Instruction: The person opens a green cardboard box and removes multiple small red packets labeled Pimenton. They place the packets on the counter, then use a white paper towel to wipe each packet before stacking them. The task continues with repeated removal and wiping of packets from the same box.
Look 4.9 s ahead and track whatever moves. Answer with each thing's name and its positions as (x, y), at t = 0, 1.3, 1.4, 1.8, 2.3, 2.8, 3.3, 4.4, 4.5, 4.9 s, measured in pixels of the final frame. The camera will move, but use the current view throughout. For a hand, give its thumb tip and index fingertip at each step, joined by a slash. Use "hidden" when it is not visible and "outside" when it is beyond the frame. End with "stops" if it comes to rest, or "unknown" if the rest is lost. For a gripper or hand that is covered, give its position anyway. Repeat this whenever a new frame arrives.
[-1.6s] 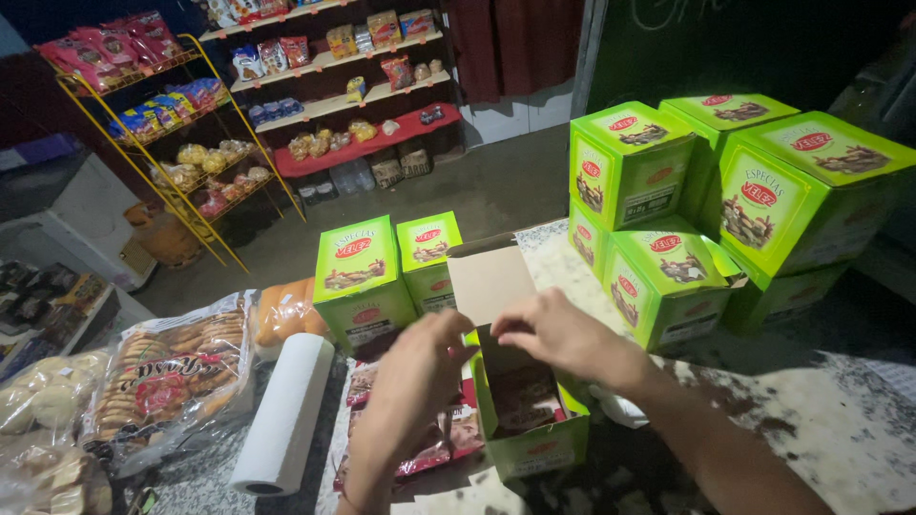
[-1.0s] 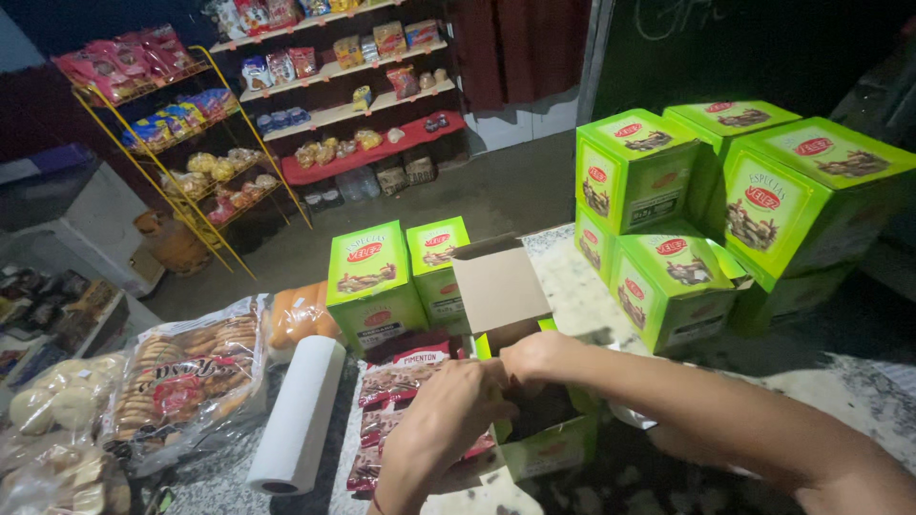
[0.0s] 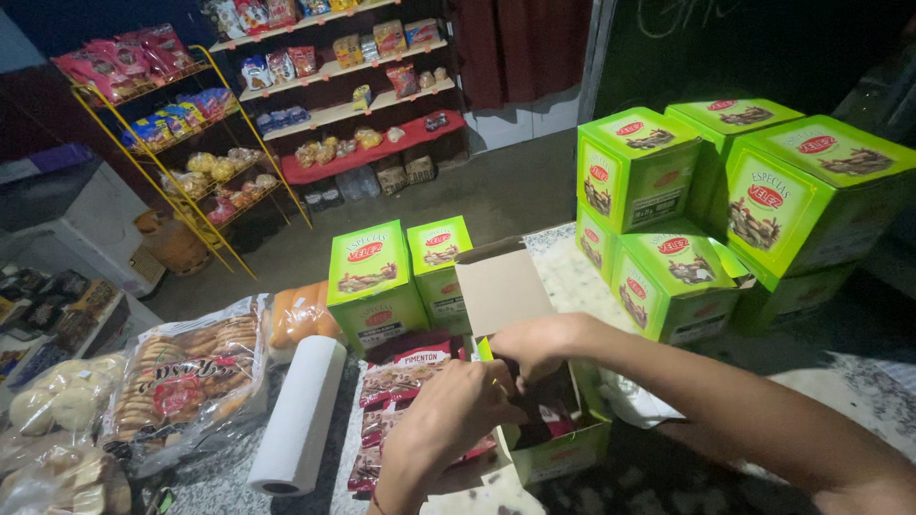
red Pimenton packet: (544, 408) (471, 295) (464, 292) (453, 284) (424, 363) (421, 363) (404, 390) stops
crumpled white paper towel: (635, 398) (635, 398) (635, 398) (635, 398) (635, 398) (635, 398) (626, 380) hidden hidden hidden
left hand: (517, 429)/(509, 408) (437, 309)/(438, 282) (438, 303)/(432, 278) (451, 301)/(440, 279) (403, 359)/(394, 350) (403, 367)/(392, 353) (510, 368)/(503, 332) (502, 373)/(507, 348) stops
right hand: (525, 395)/(516, 384) (493, 327)/(505, 304) (488, 329)/(503, 309) (489, 322)/(489, 309) (536, 277)/(528, 266) (548, 273)/(539, 263) (621, 410)/(593, 374) (540, 410)/(533, 406) (541, 418)/(536, 414) (543, 440)/(547, 428)

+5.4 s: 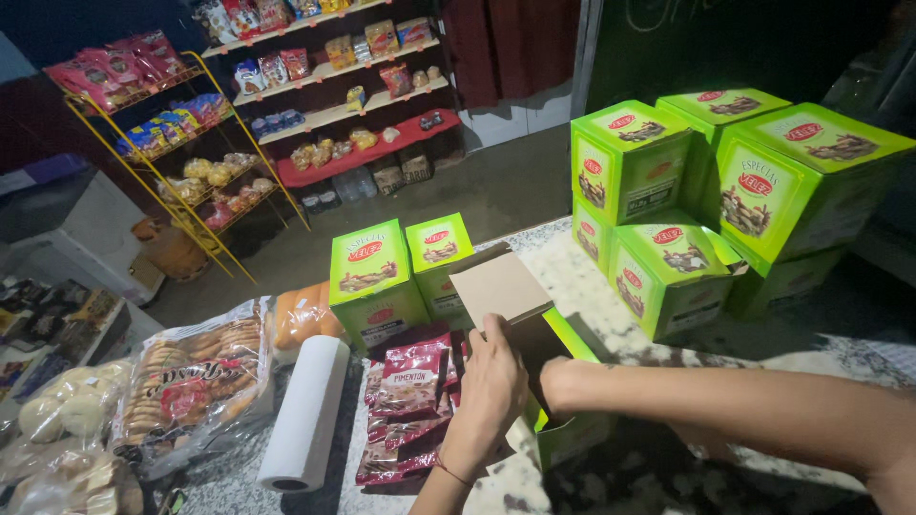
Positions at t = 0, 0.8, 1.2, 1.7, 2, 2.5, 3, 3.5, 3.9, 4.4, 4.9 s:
open green cardboard box: (560, 398) (562, 396) (548, 386) (568, 373) stops
red Pimenton packet: (408, 382) (408, 382) (408, 382) (408, 382) (408, 382) (408, 382) (421, 368) (430, 371) (459, 276) (476, 298) (480, 296)
crumpled white paper towel: hidden hidden (516, 315) (537, 262) (497, 296) (525, 289) (502, 376) (519, 368) (532, 267) (535, 284) (574, 240)
left hand: (508, 360)/(510, 345) (504, 359)/(506, 345) (501, 353)/(497, 335) (501, 321)/(478, 305) (499, 310)/(476, 289) (471, 306)/(466, 282) (427, 397)/(391, 375) (405, 380)/(401, 377) (429, 300)/(428, 302) (456, 305)/(490, 268) (470, 312)/(474, 268)
right hand: (550, 425)/(548, 416) (551, 413)/(545, 399) (544, 338)/(534, 330) (564, 265)/(550, 248) (531, 294)/(504, 266) (515, 310)/(485, 279) (522, 384)/(463, 376) (549, 374)/(497, 371) (512, 299)/(498, 257) (513, 324)/(515, 285) (558, 262)/(553, 235)

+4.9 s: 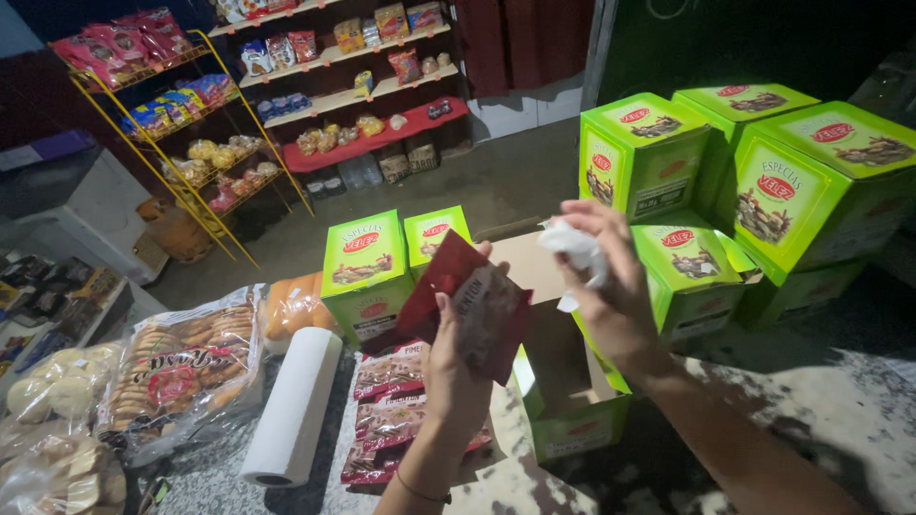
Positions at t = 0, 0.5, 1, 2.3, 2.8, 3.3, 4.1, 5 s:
red Pimenton packet: (469, 308) (428, 305) (461, 312) (473, 293) (453, 311) (472, 299) (421, 292) (437, 295)
crumpled white paper towel: (575, 255) (476, 364) (568, 275) (454, 332) (473, 328) (551, 299) (545, 271) (475, 381)
left hand: (464, 316)/(471, 269) (383, 313)/(438, 254) (421, 309)/(475, 265) (409, 331)/(460, 264) (378, 331)/(404, 265) (465, 311)/(428, 276) (381, 301)/(408, 270) (385, 311)/(438, 282)
right hand: (560, 266)/(556, 237) (479, 376)/(471, 350) (568, 302)/(542, 259) (473, 445)/(451, 326) (468, 402)/(453, 313) (496, 343)/(485, 315) (529, 282)/(523, 271) (498, 374)/(465, 369)

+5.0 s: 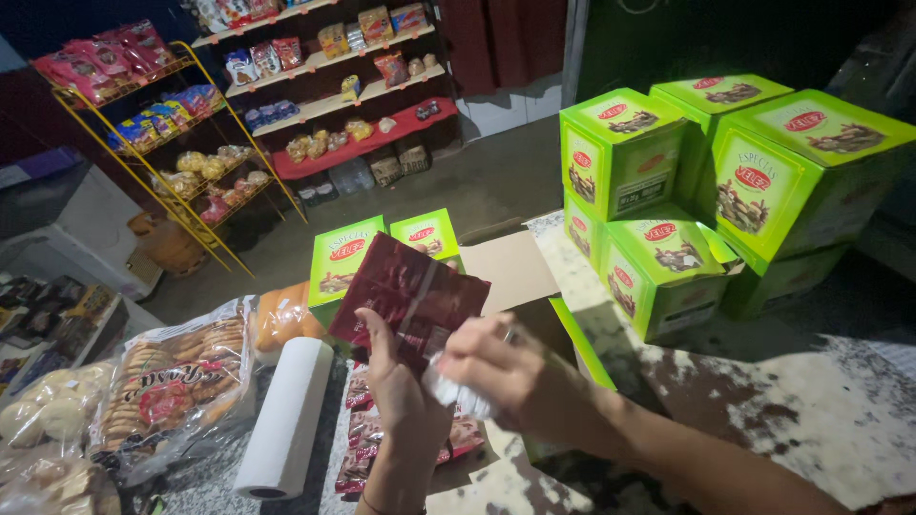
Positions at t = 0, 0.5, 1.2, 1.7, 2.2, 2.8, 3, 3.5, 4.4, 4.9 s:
red Pimenton packet: (411, 305) (440, 303) (460, 331) (421, 307) (439, 317) (485, 303) (500, 307) (557, 337) (547, 393) (550, 395)
crumpled white paper towel: (457, 388) (474, 344) (480, 314) (456, 353) (485, 353) (570, 276) (580, 268) (557, 290) (530, 327) (516, 346)
left hand: (366, 321)/(420, 290) (400, 322)/(462, 302) (432, 339)/(489, 295) (378, 342)/(417, 279) (376, 354)/(420, 265) (473, 319)/(466, 287) (471, 315)/(480, 315) (522, 389)/(523, 369) (555, 435)/(547, 451) (568, 437)/(533, 441)
right hand: (479, 380)/(446, 376) (493, 347)/(464, 318) (493, 332)/(466, 273) (487, 371)/(431, 322) (463, 382)/(454, 345) (530, 309)/(537, 293) (538, 305)/(556, 272) (587, 320)/(544, 295) (543, 372)/(542, 389) (543, 360)/(526, 362)

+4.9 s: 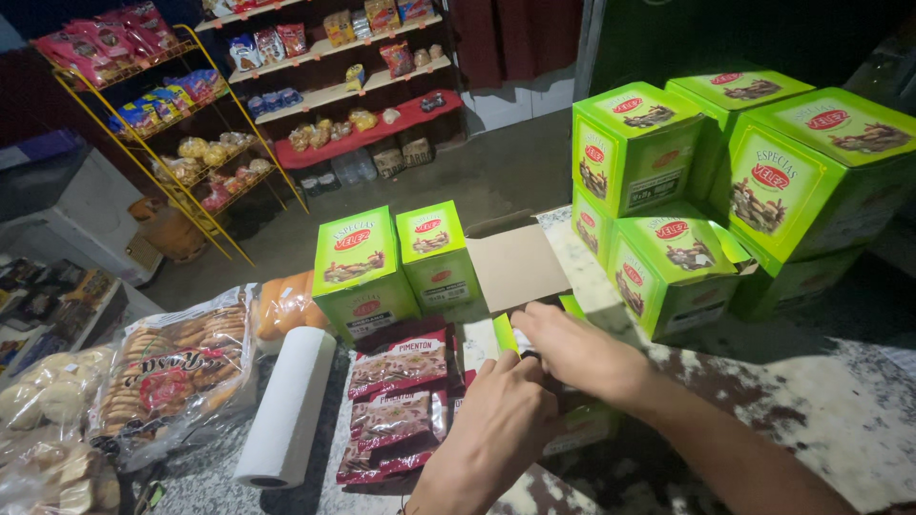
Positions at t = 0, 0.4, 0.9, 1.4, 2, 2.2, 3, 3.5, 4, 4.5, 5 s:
red Pimenton packet: (398, 365) (398, 365) (416, 355) (417, 345) (428, 291) (450, 300) (425, 303) (459, 312) (460, 294) (477, 279) (454, 297)
crumpled white paper towel: (524, 340) (533, 332) (538, 286) (533, 286) (524, 277) (518, 297) (513, 291) (486, 335) (475, 330) (466, 337) (508, 318)
left hand: (575, 433)/(540, 437) (548, 416)/(543, 393) (426, 355)/(390, 347) (418, 351)/(402, 339) (417, 296)/(411, 277) (415, 299)/(428, 288) (397, 329)/(386, 282) (416, 324)/(444, 268) (432, 323)/(474, 276) (440, 326)/(464, 276) (406, 347)/(445, 270)
right hand: (551, 355)/(534, 357) (584, 361)/(536, 347) (587, 315)/(515, 278) (563, 311)/(509, 280) (524, 294)/(504, 264) (553, 317)/(516, 288) (541, 310)/(507, 283) (502, 375)/(469, 304) (487, 354)/(456, 290) (484, 372)/(445, 310) (461, 397)/(464, 288)

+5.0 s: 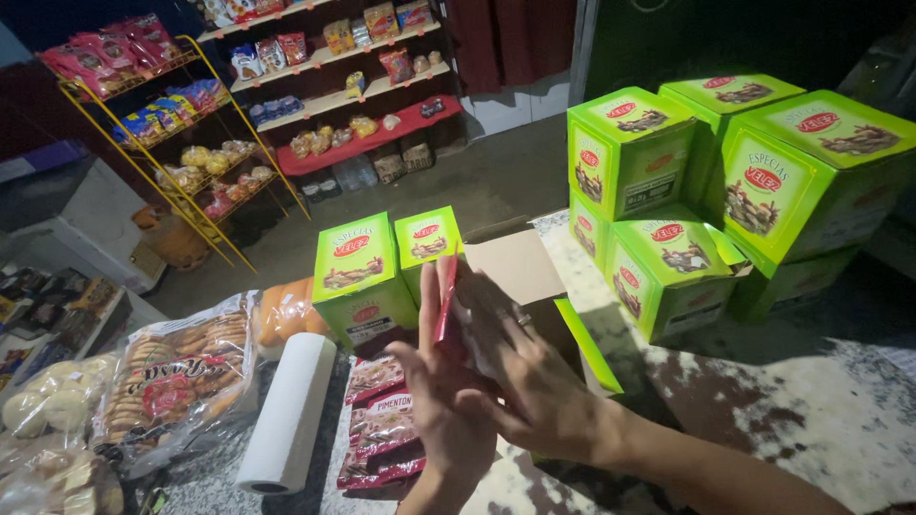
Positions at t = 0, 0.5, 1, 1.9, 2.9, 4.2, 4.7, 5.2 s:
red Pimenton packet: (448, 303) (470, 290) (459, 316) (435, 303) (432, 305) (498, 299) (541, 297) (557, 361)
crumpled white paper towel: (502, 323) (540, 306) (536, 306) (488, 308) (514, 263) (558, 311) (610, 264) (554, 308)
left hand: (400, 353)/(440, 276) (446, 317)/(397, 263) (428, 316)/(450, 285) (390, 316)/(408, 290) (375, 318)/(388, 256) (464, 318)/(407, 257) (490, 323)/(456, 270) (476, 316)/(445, 274)
right hand: (455, 401)/(458, 294) (494, 334)/(487, 315) (496, 337)/(495, 325) (505, 321)/(482, 291) (561, 304)/(497, 252) (507, 334)/(487, 313) (570, 286)/(570, 237) (550, 329)/(535, 317)

